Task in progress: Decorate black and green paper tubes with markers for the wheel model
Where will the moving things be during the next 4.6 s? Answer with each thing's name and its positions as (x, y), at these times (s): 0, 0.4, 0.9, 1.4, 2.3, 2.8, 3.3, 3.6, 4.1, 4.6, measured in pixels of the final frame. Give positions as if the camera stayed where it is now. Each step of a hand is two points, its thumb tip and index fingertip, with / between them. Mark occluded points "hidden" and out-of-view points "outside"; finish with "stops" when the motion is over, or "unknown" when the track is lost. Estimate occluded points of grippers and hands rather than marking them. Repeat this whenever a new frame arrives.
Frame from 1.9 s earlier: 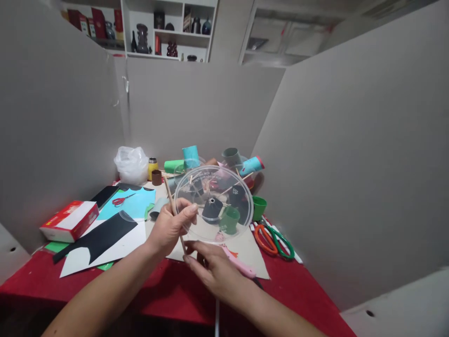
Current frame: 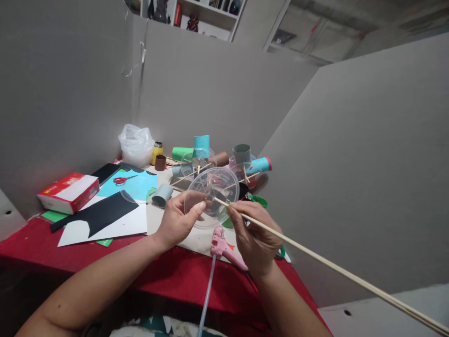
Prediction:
clear round plastic lid: (212, 198) (209, 200) (196, 191) (197, 192) (209, 209) (202, 201) (198, 196) (192, 196) (192, 191) (165, 191)
long wooden stick: (298, 245) (292, 246) (261, 246) (232, 225) (208, 203) (204, 201) (196, 198) (193, 199) (196, 197) (168, 189)
left hand: (210, 202)/(208, 199) (208, 207)/(211, 202) (202, 203)/(208, 196) (202, 203)/(208, 193) (208, 216)/(220, 205) (208, 213)/(213, 201) (198, 201)/(206, 197) (195, 199)/(202, 196) (199, 203)/(199, 186) (125, 182)/(120, 178)
right hand: (230, 209)/(229, 210) (223, 208)/(222, 207) (256, 227)/(244, 221) (222, 219)/(224, 202) (240, 222)/(229, 230) (225, 220)/(217, 219) (219, 216)/(208, 213) (212, 222)/(207, 214) (219, 214)/(212, 213) (197, 200)/(194, 197)

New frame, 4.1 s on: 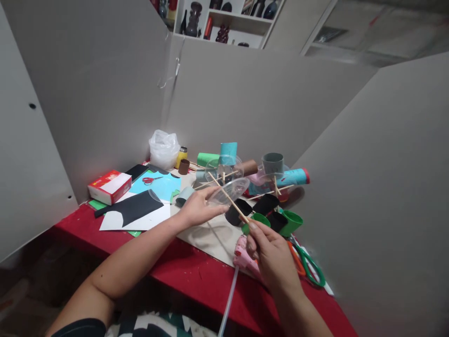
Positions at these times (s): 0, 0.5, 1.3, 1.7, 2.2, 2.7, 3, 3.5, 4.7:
pink hot glue gun: (243, 256) (243, 256) (243, 256) (243, 256) (243, 256) (250, 250) (249, 255) (359, 257) (372, 210)
clear round plastic lid: (228, 193) (204, 193) (184, 163) (183, 163) (182, 172) (181, 175) stops
long wooden stick: (230, 199) (206, 192) (187, 168) (188, 168) (187, 174) (187, 179) stops
clear round plastic lid: (163, 188) (163, 188) (163, 188) (158, 186) (142, 179) (154, 183) (190, 200) (213, 220) (250, 217)
left hand: (226, 207)/(227, 190) (153, 180)/(149, 177) (155, 183)/(151, 179) (151, 174)/(148, 173) (132, 174)/(127, 168) (138, 187)/(138, 179) (173, 200)/(172, 190) (198, 213)/(194, 208) (236, 216)/(234, 214)
right hand: (247, 221)/(239, 220) (225, 204)/(220, 201) (197, 175)/(195, 173) (194, 170)/(192, 169) (191, 175)/(190, 174) (245, 241)/(244, 232) (251, 271)/(248, 256) (324, 265)/(314, 261) (294, 223)/(284, 231)

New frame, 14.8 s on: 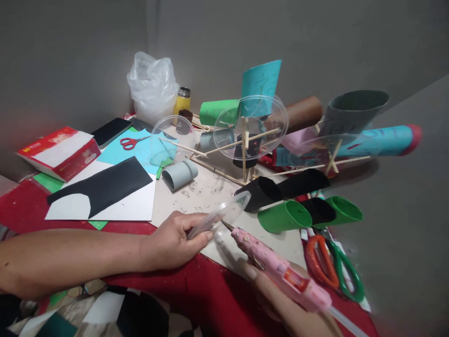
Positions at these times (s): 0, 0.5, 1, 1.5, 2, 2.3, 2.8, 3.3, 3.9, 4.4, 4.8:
pink hot glue gun: (277, 268) (268, 278) (274, 266) (265, 269) (270, 256) (272, 257) (274, 260) (275, 261) (260, 271) (272, 267) (262, 272)
clear round plastic lid: (219, 215) (219, 216) (219, 216) (219, 217) (216, 212) (217, 213) (221, 212) (223, 213) (226, 215) (230, 213) (231, 219)
right hand: (242, 262)/(232, 239) (241, 269)/(236, 273) (240, 258)/(229, 236) (239, 262)/(231, 259) (242, 250)/(234, 223) (241, 253)/(235, 226) (246, 253)/(235, 227) (246, 253)/(235, 227) (242, 263)/(239, 265) (242, 260)/(234, 241) (240, 260)/(232, 255)

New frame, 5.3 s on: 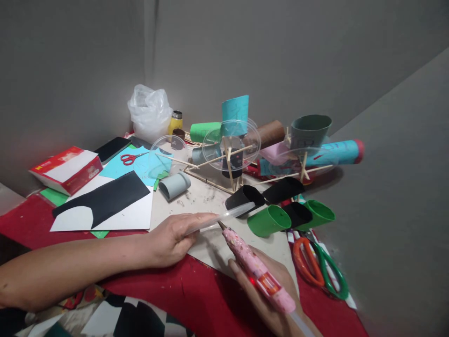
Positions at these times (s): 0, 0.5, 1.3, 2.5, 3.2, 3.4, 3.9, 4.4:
pink hot glue gun: (255, 267) (253, 268) (250, 269) (274, 267) (271, 276) (254, 270) (251, 270) (249, 264)
clear round plastic lid: (220, 218) (218, 216) (220, 217) (229, 230) (223, 233) (220, 222) (219, 222) (213, 221)
left hand: (195, 235)/(224, 220) (207, 231)/(224, 219) (207, 226)/(224, 217) (206, 256)/(232, 230) (205, 265)/(226, 229) (207, 258)/(225, 216) (200, 242)/(226, 223) (199, 250)/(223, 212)
right hand: (230, 262)/(222, 251) (232, 260)/(222, 247) (232, 263)/(223, 245) (249, 261)/(237, 281) (240, 271)/(227, 260) (231, 266)/(222, 247) (229, 265)/(220, 253) (229, 259)/(225, 262)

